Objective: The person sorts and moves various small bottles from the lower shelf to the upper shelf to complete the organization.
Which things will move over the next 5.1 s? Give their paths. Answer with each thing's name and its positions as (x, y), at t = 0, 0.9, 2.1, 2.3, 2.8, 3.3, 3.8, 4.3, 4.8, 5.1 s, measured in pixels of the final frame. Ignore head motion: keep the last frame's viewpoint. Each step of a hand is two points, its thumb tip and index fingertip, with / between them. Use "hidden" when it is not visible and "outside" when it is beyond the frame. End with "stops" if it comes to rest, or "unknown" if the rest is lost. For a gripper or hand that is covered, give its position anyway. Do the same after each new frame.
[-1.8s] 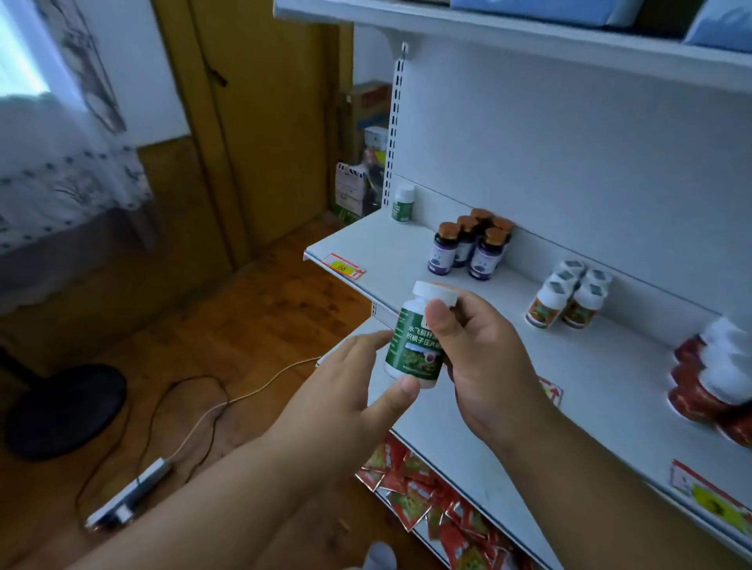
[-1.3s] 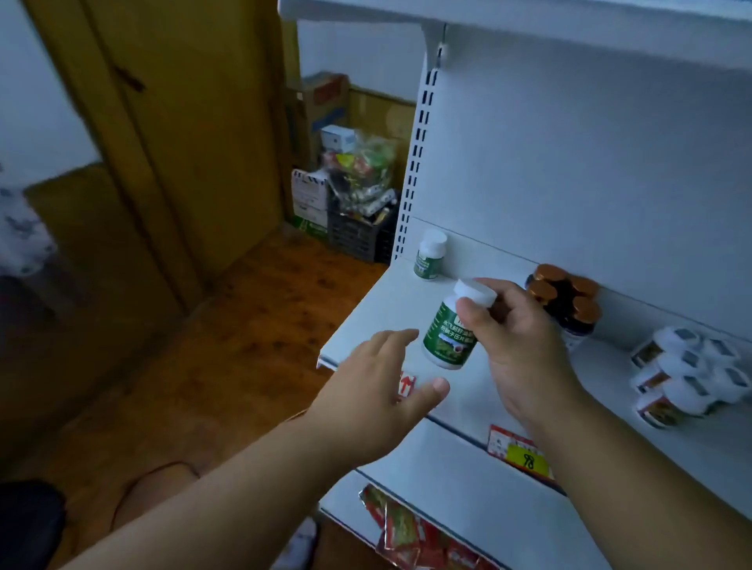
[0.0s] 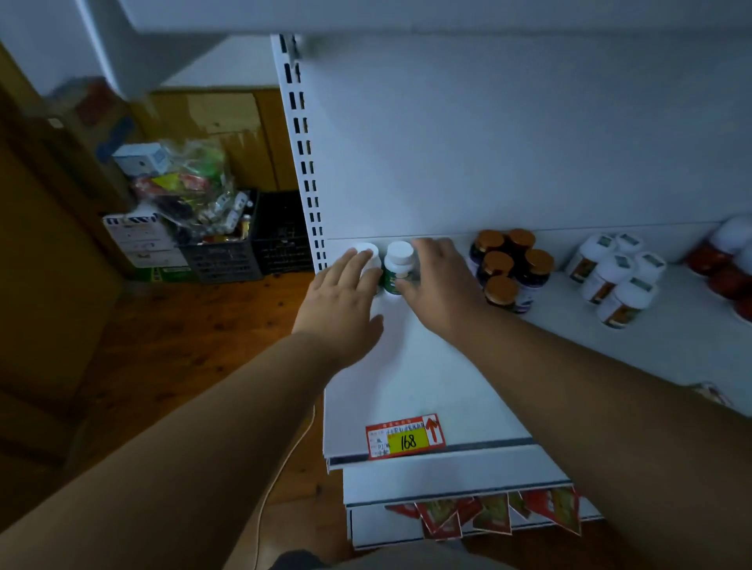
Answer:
white bottle with gold-trimmed label: (734, 364) (734, 364) (734, 364) (734, 364) (734, 364) (740, 363) outside outside outside outside
left hand: (388, 308)/(379, 256) outside outside outside outside outside outside outside outside outside
right hand: (398, 281)/(413, 252) outside outside outside outside outside/(749, 354) outside outside outside outside

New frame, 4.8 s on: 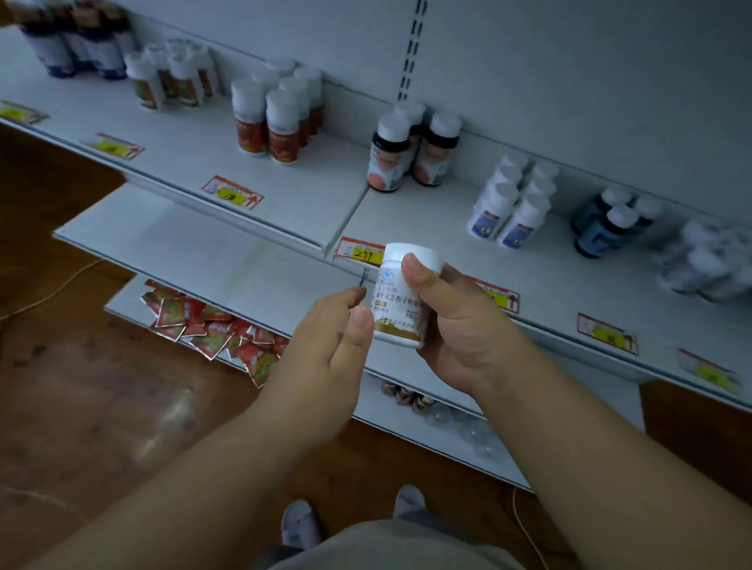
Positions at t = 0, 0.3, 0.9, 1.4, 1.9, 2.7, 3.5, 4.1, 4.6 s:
white bottle with gold-trimmed label: (404, 295) (572, 310) outside (692, 290) (699, 285) stops
green-label white bottle: (451, 348) (451, 348) (451, 348) (451, 348) (451, 348) (451, 348) (431, 400) (220, 319) outside
left hand: (360, 308)/(377, 291) (593, 316)/(565, 289) outside/(717, 300) (695, 324)/(670, 275) (606, 352)/(585, 313) (449, 382)/(436, 357) (400, 398)/(401, 388) (122, 344)/(178, 308) outside
right hand: (407, 265)/(389, 260) (621, 281)/(578, 276) outside (703, 296)/(728, 279) (628, 327)/(643, 302) (457, 363)/(460, 342) (433, 383)/(419, 375) (200, 268)/(186, 282) outside

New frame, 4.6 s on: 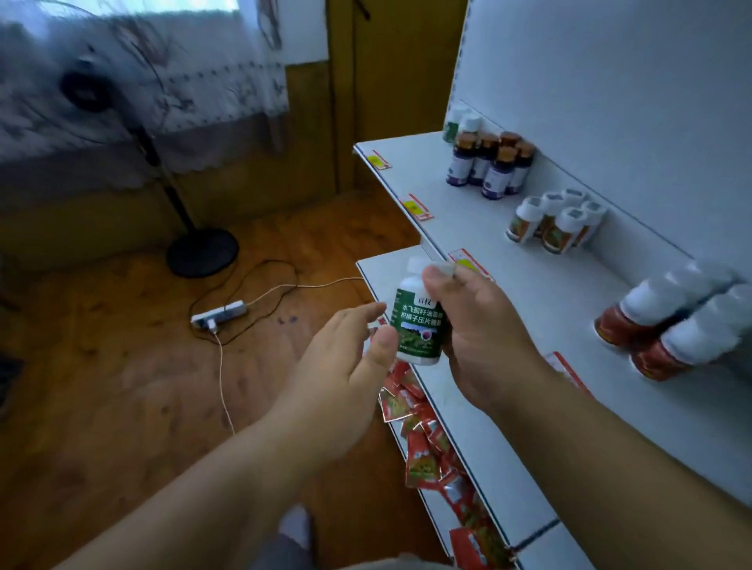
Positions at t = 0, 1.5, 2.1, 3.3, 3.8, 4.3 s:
green-label white bottle: (421, 311) (427, 123) (436, 121) hidden hidden hidden
left hand: (387, 329)/(387, 299) (417, 141)/(434, 126) (422, 144)/(436, 130) (421, 386)/(467, 395) outside outside
right hand: (425, 272)/(411, 281) (426, 117)/(438, 117) (436, 119)/(446, 120) (464, 383)/(517, 409) outside outside

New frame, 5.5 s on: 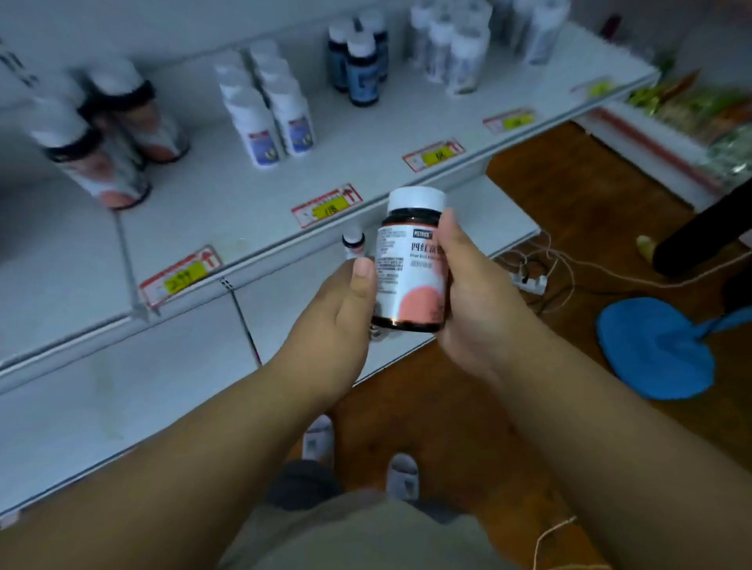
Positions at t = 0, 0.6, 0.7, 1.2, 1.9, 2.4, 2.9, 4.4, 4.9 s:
dark bottle with pink and white label: (410, 260) (124, 200) (136, 187) (154, 152) (151, 142) stops
dark bottle with pink and white label: (354, 243) (354, 243) (354, 243) (354, 243) (354, 243) (354, 243) (354, 243) (431, 240) (133, 168)
left hand: (353, 257)/(395, 271) (1, 250)/(99, 222) (30, 229)/(93, 207) (92, 158)/(48, 120) (99, 190)/(27, 109) (264, 291)/(252, 219) (435, 307)/(423, 280) (397, 268)/(418, 265) (101, 221)/(108, 207)
right hand: (428, 215)/(396, 231) (94, 147)/(113, 156) (118, 131)/(122, 147) (102, 129)/(146, 120) (124, 160)/(159, 104) (261, 202)/(273, 160) (440, 251)/(440, 234) (426, 171)/(409, 207) (65, 145)/(128, 125)

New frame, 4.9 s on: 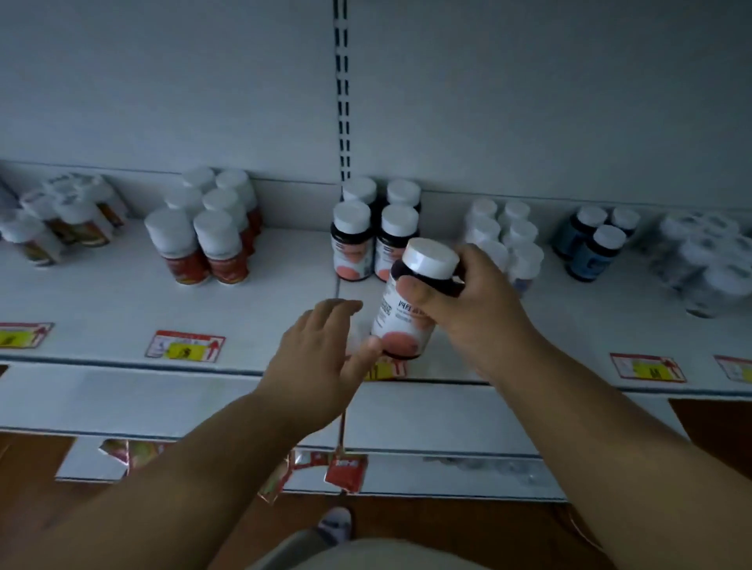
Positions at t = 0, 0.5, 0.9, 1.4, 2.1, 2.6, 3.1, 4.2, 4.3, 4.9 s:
dark bottle with pink and white label: (414, 299) (352, 271) stops
green-label white bottle: (593, 407) (593, 407) (593, 407) (593, 407) (593, 407) (577, 399) (668, 497) outside outside outside
left hand: (380, 338)/(362, 300) (360, 319)/(332, 267) (343, 335)/(321, 290) (590, 504)/(571, 443) (597, 456)/(594, 422) (563, 436)/(562, 408) (674, 506)/(633, 478) unknown
right hand: (398, 282)/(423, 261) (330, 277)/(356, 250) (366, 298)/(399, 253) (636, 469)/(653, 408) (612, 443)/(623, 426) (560, 403)/(583, 394) (673, 484)/(647, 466) outside outside outside

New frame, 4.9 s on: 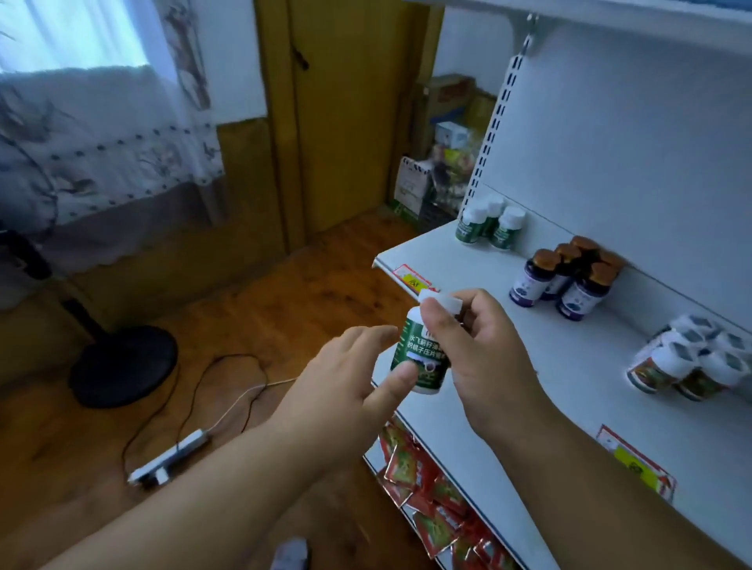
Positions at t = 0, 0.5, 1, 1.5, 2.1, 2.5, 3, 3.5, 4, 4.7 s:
green-label white bottle: (425, 342) (479, 234) (490, 232) (490, 230) (490, 230) hidden hidden hidden hidden hidden
left hand: (416, 351)/(406, 314) (473, 238)/(469, 227) (468, 225)/(486, 199) (454, 227)/(480, 199) (528, 475)/(570, 471) outside unknown
right hand: (424, 293)/(433, 298) (479, 212)/(499, 215) (485, 223)/(501, 220) (482, 218)/(512, 211) (626, 438)/(654, 449) outside unknown

